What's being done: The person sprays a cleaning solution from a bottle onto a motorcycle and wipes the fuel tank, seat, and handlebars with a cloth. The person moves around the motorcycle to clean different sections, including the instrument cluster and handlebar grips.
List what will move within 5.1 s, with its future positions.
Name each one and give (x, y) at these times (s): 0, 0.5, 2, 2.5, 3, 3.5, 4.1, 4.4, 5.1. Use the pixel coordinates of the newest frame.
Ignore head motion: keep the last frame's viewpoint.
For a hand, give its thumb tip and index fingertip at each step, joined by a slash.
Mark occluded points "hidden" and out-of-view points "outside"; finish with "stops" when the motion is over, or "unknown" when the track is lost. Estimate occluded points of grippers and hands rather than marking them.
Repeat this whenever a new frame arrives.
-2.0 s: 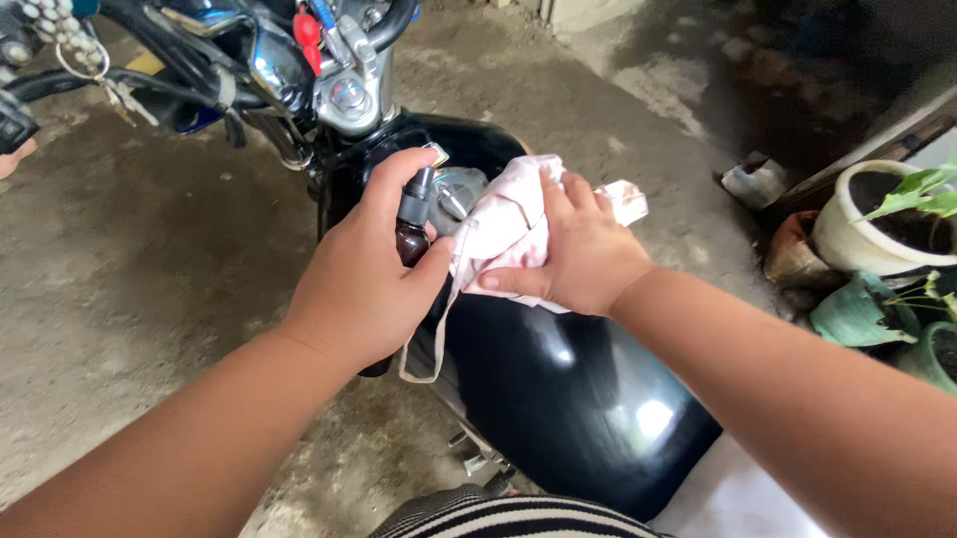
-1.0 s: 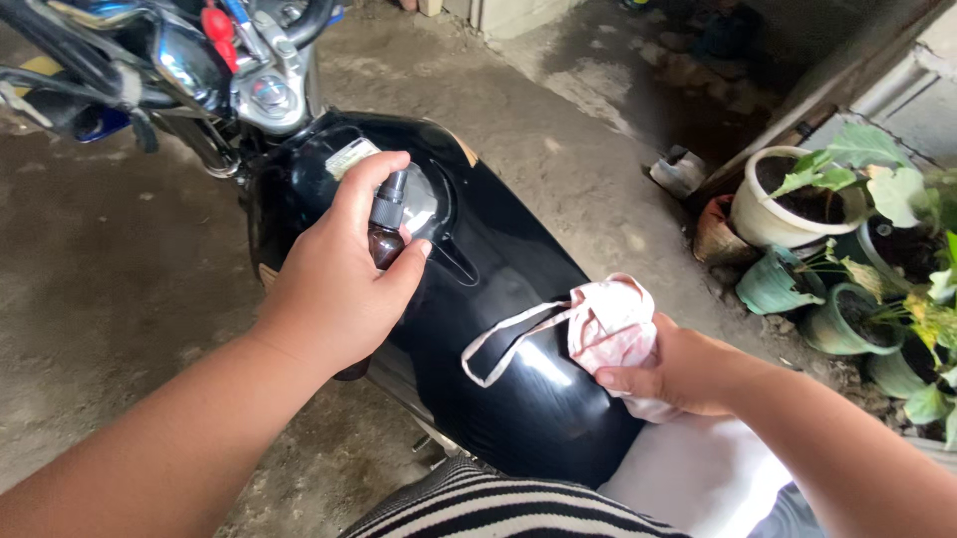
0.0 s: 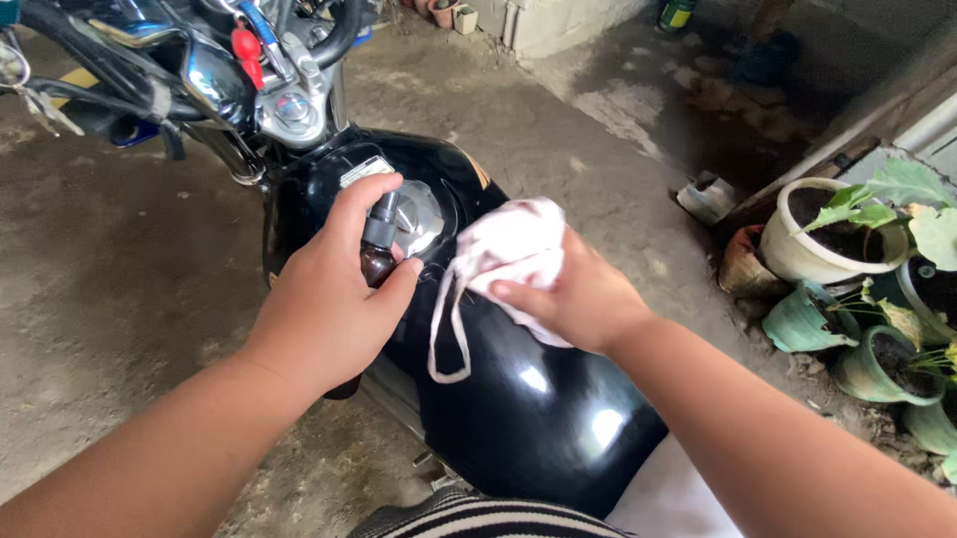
brown spray bottle: (375, 266) (372, 259) (345, 243) (333, 255) (313, 304) (315, 333) (293, 344) (261, 342) (161, 332)
pale pink cloth with straps: (513, 257) (605, 316) (500, 132) (573, 315) (497, 239) (441, 379) (467, 415) (382, 344) (338, 282)
left hand: (413, 272)/(387, 187) (406, 256)/(384, 181) (386, 240)/(354, 150) (376, 247)/(339, 149) (357, 294)/(306, 195) (359, 316)/(305, 220) (338, 326)/(279, 233) (310, 325)/(246, 228) (211, 313)/(134, 219)
right hand: (497, 294)/(529, 225) (585, 346)/(611, 344) (487, 158)/(503, 160) (553, 348)/(598, 296) (481, 290)/(522, 205) (513, 464)/(435, 424) (519, 493)/(471, 479) (450, 428)/(378, 391) (367, 378)/(311, 321)

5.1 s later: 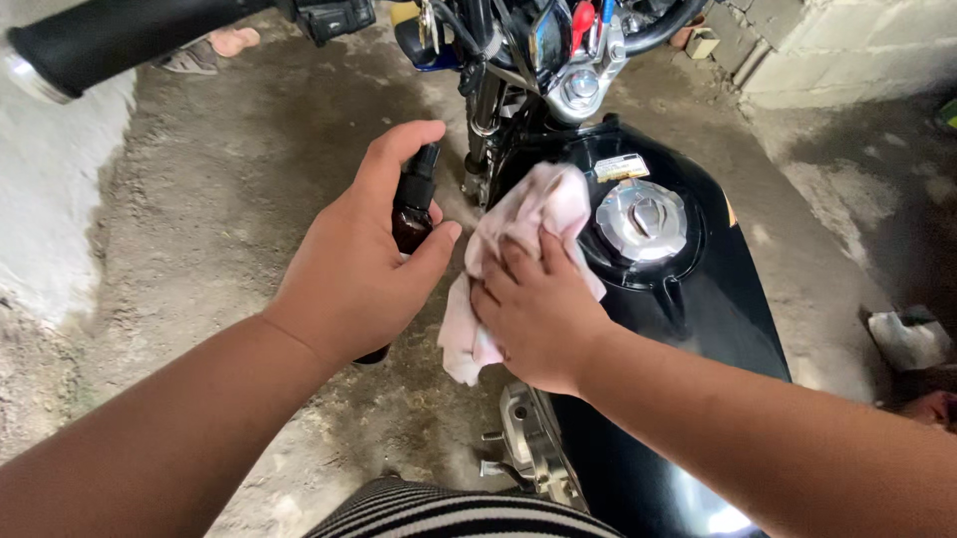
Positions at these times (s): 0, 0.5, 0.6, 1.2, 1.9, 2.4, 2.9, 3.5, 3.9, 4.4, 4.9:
brown spray bottle: (410, 233) (401, 224) (404, 225) (432, 249) (468, 277) (491, 291) (510, 307) (515, 328) (490, 308) (462, 312) (414, 310)
pale pink cloth with straps: (516, 251) (541, 158) (533, 179) (549, 358) (658, 301) (597, 396) (655, 359) (659, 278) (628, 386) (561, 289) (570, 430)
left hand: (451, 235)/(436, 131) (443, 224)/(425, 122) (445, 227)/(427, 127) (474, 249)/(463, 153) (509, 282)/(507, 182) (532, 294)/(532, 193) (541, 321)/(547, 229) (549, 340)/(547, 245) (529, 312)/(517, 222) (498, 317)/(484, 225) (446, 311)/(424, 226)
right hand: (503, 348)/(477, 275) (498, 215)/(519, 138) (502, 257)/(508, 189) (548, 429)/(527, 415) (646, 357)/(665, 276) (613, 501)/(576, 419) (613, 438)/(675, 346) (644, 334)/(697, 244) (627, 510)/(594, 405) (581, 393)/(531, 299) (606, 514)/(571, 488)

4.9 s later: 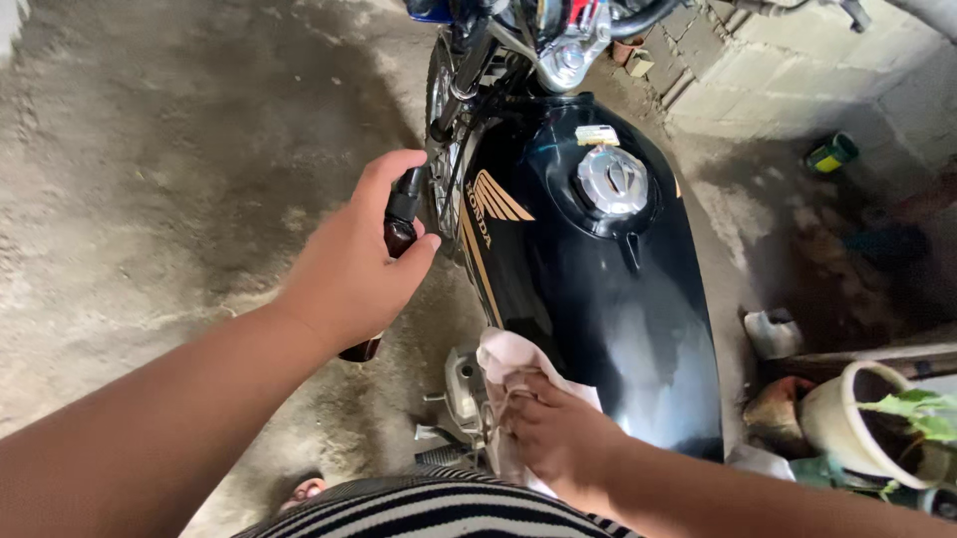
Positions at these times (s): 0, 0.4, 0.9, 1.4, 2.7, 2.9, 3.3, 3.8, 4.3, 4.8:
brown spray bottle: (398, 239) (400, 244) (418, 225) (440, 230) (507, 290) (512, 296) (511, 254) (481, 171) (513, 102) (490, 100)
pale pink cloth with straps: (520, 386) (501, 181) (565, 310) (705, 239) (648, 236) (664, 226) (710, 276) (666, 131) (567, 131) (600, 110)
left hand: (430, 244)/(418, 158) (427, 245)/(415, 160) (449, 228)/(442, 146) (466, 242)/(475, 157) (546, 300)/(555, 197) (545, 308)/(554, 196) (543, 266)/(555, 171) (510, 184)/(525, 97) (544, 117)/(563, 23) (525, 107)/(537, 12)
right hand: (548, 460)/(517, 438) (497, 267)/(470, 196) (571, 405)/(547, 312) (676, 264)/(719, 266) (628, 273)/(689, 226) (650, 265)/(691, 238) (695, 291)/(701, 305) (658, 153)/(665, 157) (485, 220)/(496, 164) (615, 142)/(617, 140)

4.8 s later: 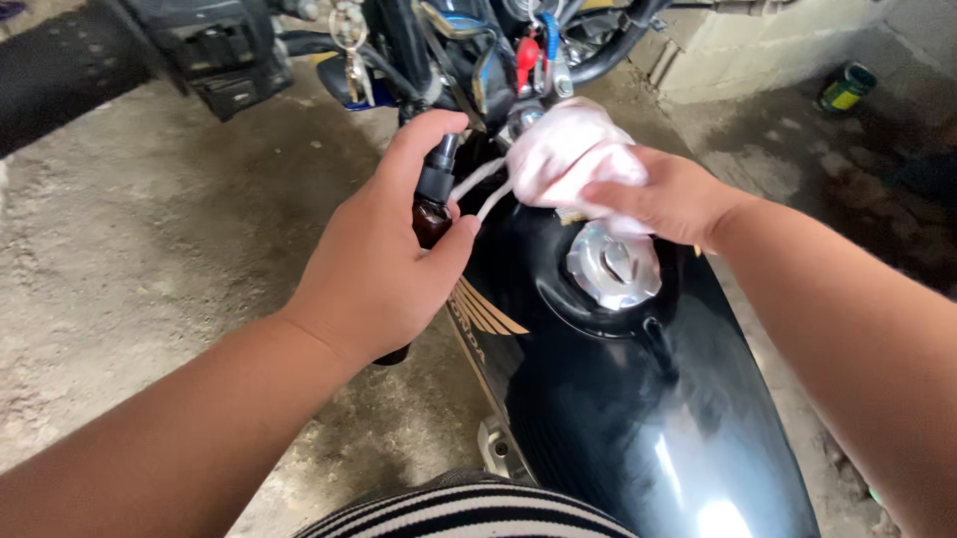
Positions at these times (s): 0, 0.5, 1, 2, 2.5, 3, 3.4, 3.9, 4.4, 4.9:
brown spray bottle: (429, 226) (457, 233) (495, 263) (523, 349) (649, 406) (710, 446) (730, 482) (720, 478) (782, 474) (782, 466)
pale pink cloth with straps: (571, 158) (560, 201) (596, 151) (641, 265) (744, 403) (690, 298) (737, 408) (807, 415) outside (775, 498)
left hand: (474, 223)/(463, 117) (497, 235)/(493, 138) (536, 266)/(546, 157) (567, 347)/(579, 239) (696, 414)/(739, 305) (751, 449)/(798, 346) (769, 490)/(826, 384) (754, 482)/(800, 384) (811, 489)/(860, 397) (808, 478)/(858, 391)
right hand: (595, 196)/(598, 182) (492, 295)/(506, 225) (608, 192)/(611, 183) (618, 321)/(685, 232) (734, 408)/(693, 425) (667, 342)/(732, 291) (743, 420)/(725, 446) (800, 455)/(778, 463) (714, 453)/(704, 452) (714, 466)/(698, 459)

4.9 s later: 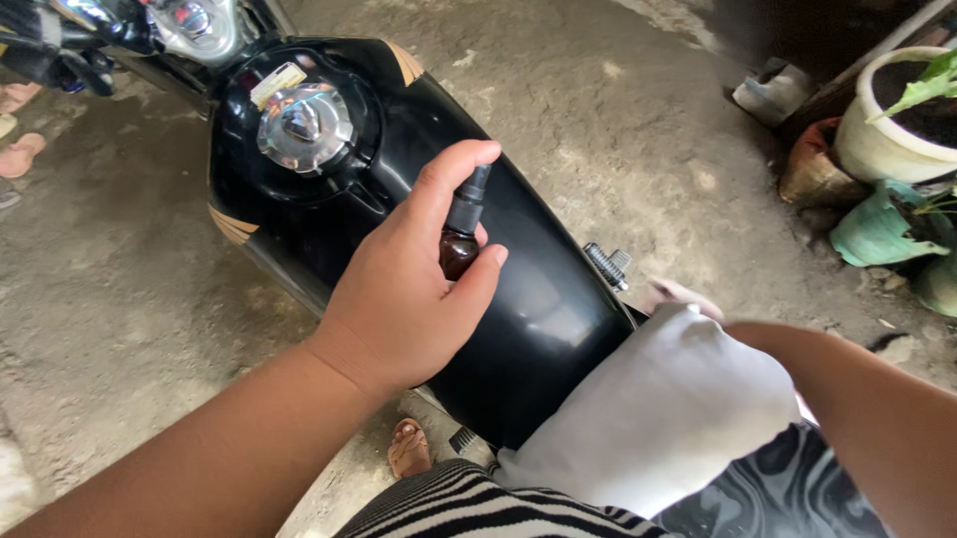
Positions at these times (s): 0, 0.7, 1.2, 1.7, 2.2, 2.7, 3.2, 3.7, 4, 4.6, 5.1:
brown spray bottle: (456, 257) (504, 252) (556, 267) (555, 272) (556, 278) (550, 274) (552, 277) (479, 250) (445, 238) (427, 227) (353, 209)
pale pink cloth with straps: (685, 299) (728, 323) (656, 287) (758, 356) (630, 283) (754, 350) (694, 302) (597, 126) (523, 220) (526, 190) (485, 169)
left hand: (498, 258)/(489, 149) (541, 262)/(548, 156) (586, 278)/(602, 182) (592, 277)/(592, 191) (585, 290)/(586, 204) (584, 281)/(585, 197) (586, 286)/(583, 198) (521, 247)/(509, 165) (487, 220)/(459, 128) (469, 214)/(457, 141) (395, 189)/(367, 103)
right hand: (616, 295)/(611, 296) (722, 361)/(705, 353) (666, 327)/(667, 319) (777, 398)/(758, 391) (650, 324)/(647, 315) (766, 379)/(764, 384) (716, 343)/(710, 333) (610, 165)/(597, 205) (494, 292)/(533, 256) (501, 243)/(560, 223) (483, 236)/(527, 175)

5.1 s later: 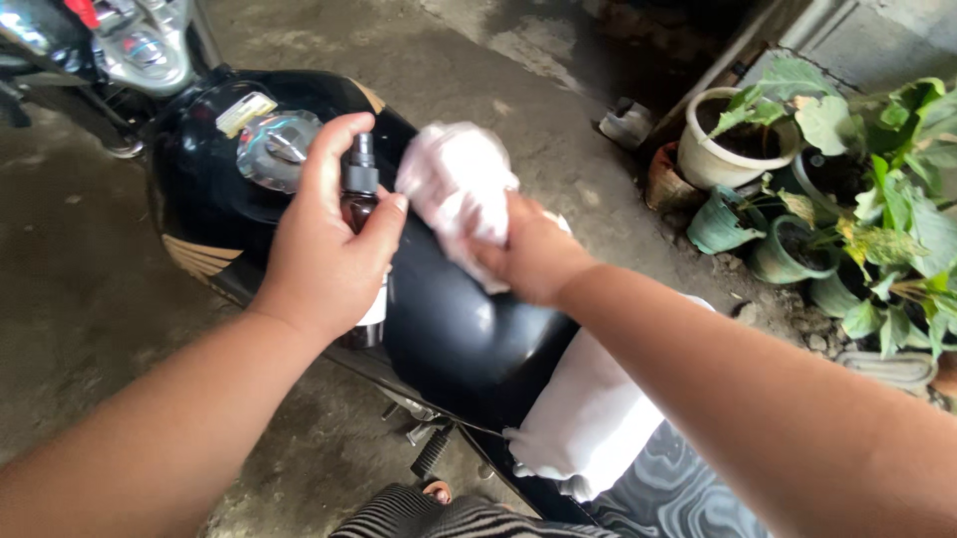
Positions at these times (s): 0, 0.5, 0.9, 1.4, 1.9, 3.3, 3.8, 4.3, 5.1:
brown spray bottle: (359, 227) (351, 283) (310, 342) (209, 317) (62, 199) outside outside outside outside
pale pink cloth with straps: (461, 191) (445, 282) (421, 209) (388, 159) (279, 35) outside outside outside outside
left hand: (403, 207)/(373, 126) (393, 258)/(356, 177) (353, 310)/(300, 228) (255, 277)/(182, 193) (115, 168)/(34, 68) (35, 120)/outside outside outside outside
right hand: (466, 252)/(496, 196) (455, 392)/(451, 285) (427, 294)/(459, 200) (394, 225)/(420, 179) (311, 56)/(340, 58) outside outside outside outside

